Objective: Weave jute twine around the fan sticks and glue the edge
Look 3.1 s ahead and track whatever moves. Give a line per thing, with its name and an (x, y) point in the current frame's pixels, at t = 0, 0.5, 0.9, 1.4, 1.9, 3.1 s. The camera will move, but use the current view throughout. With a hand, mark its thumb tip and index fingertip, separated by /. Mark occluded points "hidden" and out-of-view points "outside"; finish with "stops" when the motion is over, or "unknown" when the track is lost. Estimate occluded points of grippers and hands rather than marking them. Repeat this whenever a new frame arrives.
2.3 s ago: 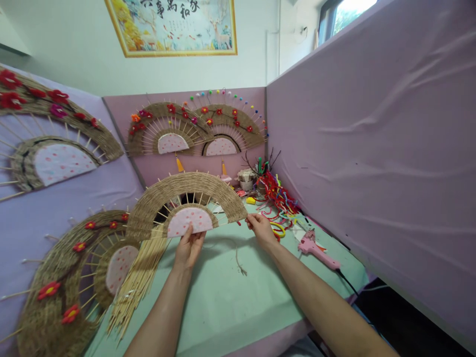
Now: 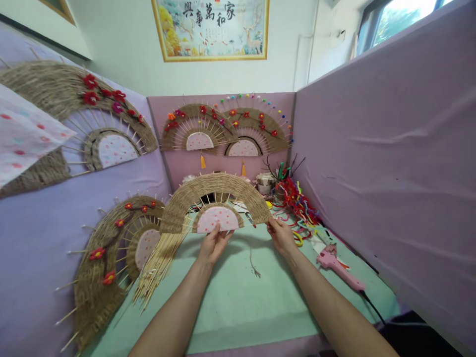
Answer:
woven jute fan without flowers: (217, 201) (217, 204) (219, 204) (218, 203) (207, 200) (234, 261)
short scrap of jute twine: (251, 262) (251, 262) (251, 262) (251, 262) (244, 250) hidden
left hand: (219, 224)/(218, 219) (221, 225)/(220, 218) (222, 226)/(222, 218) (223, 227)/(222, 220) (212, 222)/(210, 216) (243, 279)/(239, 272)

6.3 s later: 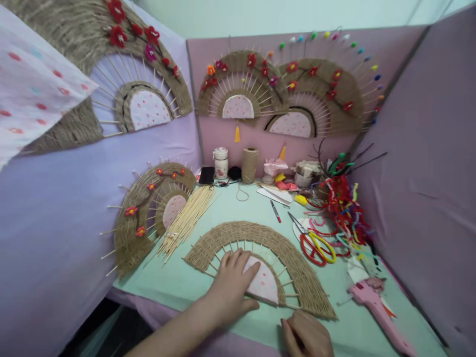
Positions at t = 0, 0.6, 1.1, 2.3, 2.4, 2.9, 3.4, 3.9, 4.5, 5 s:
woven jute fan without flowers: (253, 260) (240, 228) stops
red pipe cleaner: hidden hidden hidden hidden hidden hidden (385, 180) (365, 179) (372, 199) (381, 197)
left hand: (259, 309)/(263, 267) (248, 290)/(269, 258) (264, 264)/(277, 240) (276, 258)/(286, 255) (276, 258)/(287, 255) (303, 256)/(315, 249) (349, 213)/(352, 201) (320, 210)/(322, 194) (327, 212)/(334, 207) (360, 214)/(360, 204)

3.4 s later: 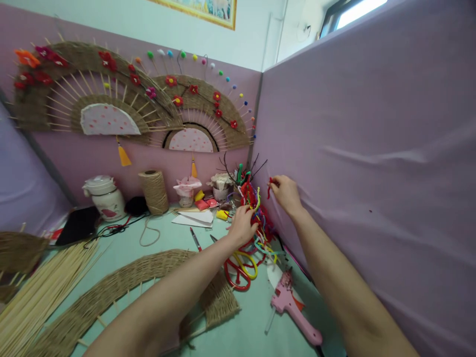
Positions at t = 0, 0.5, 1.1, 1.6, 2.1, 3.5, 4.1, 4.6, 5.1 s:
red pipe cleaner: (270, 186) (256, 191) (268, 204) (272, 201) (275, 195) outside outside outside outside
left hand: (257, 223)/(256, 210) (229, 235)/(228, 216) (240, 229)/(244, 221) (265, 219)/(263, 209) (257, 208)/(255, 200) (169, 328)/(185, 321) outside (149, 331)/(145, 338) (144, 315)/(149, 313)
right hand: (268, 183)/(268, 185) (252, 188)/(252, 192) (269, 207)/(267, 210) (268, 202)/(266, 205) (283, 190)/(280, 192) unknown

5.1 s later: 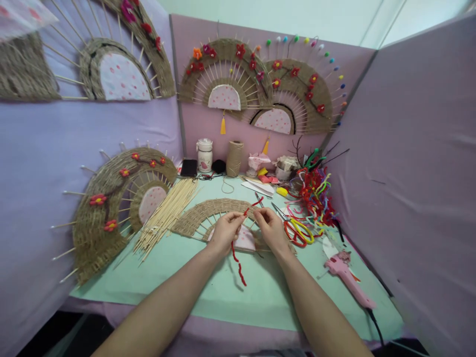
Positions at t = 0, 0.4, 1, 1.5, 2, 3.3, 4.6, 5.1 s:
left hand: (247, 215)/(245, 218) (248, 221)/(251, 223) (252, 219)/(250, 223) (248, 218)/(246, 220) (250, 220)/(246, 225) (250, 219)/(247, 219) (251, 225)/(248, 219) (251, 225)/(247, 221)
right hand: (256, 212)/(255, 217) (251, 218)/(252, 221) (253, 217)/(251, 220) (260, 212)/(258, 213) (251, 220)/(249, 223) (329, 318)/(312, 304) (251, 224)/(248, 225) (253, 224)/(250, 224)

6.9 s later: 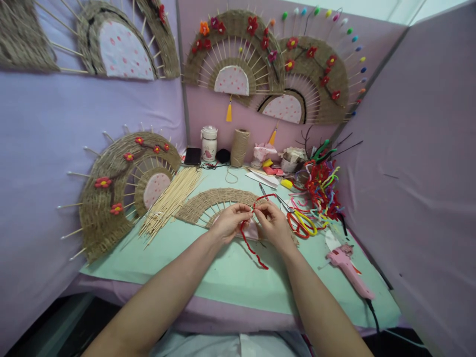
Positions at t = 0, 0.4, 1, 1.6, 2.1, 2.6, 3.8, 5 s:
red pipe cleaner: (242, 227) (227, 208) (224, 206) (226, 200) (236, 206) (239, 205) (241, 211) (241, 212)
left hand: (256, 214)/(250, 210) (233, 193)/(227, 190) (221, 188)/(216, 185) (217, 191)/(211, 189) (257, 214)/(260, 210) (250, 207)/(248, 211) (253, 212)/(258, 216) (252, 211)/(256, 213)
right hand: (257, 209)/(257, 213) (251, 215)/(247, 230) (250, 222)/(246, 223) (265, 203)/(265, 209) (268, 203)/(267, 205) (263, 207)/(260, 198) (257, 212)/(257, 206) (257, 208)/(257, 211)

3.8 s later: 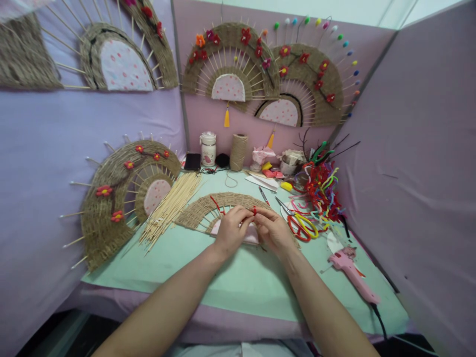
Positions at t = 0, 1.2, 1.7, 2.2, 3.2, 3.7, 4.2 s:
red pipe cleaner: (240, 215) (241, 216) (241, 216) (241, 216) (243, 214) (242, 215) (247, 235)
left hand: (252, 216)/(258, 220) (251, 215)/(256, 217) (251, 215)/(253, 218) (249, 214)/(252, 220) (251, 211)/(250, 219) (254, 216)/(253, 224) (259, 227)/(254, 229)
right hand: (255, 216)/(256, 210) (256, 212)/(257, 215) (257, 212)/(253, 210) (255, 217)/(254, 215) (256, 217)/(256, 209) (257, 217)/(256, 217) (259, 223)/(260, 226)

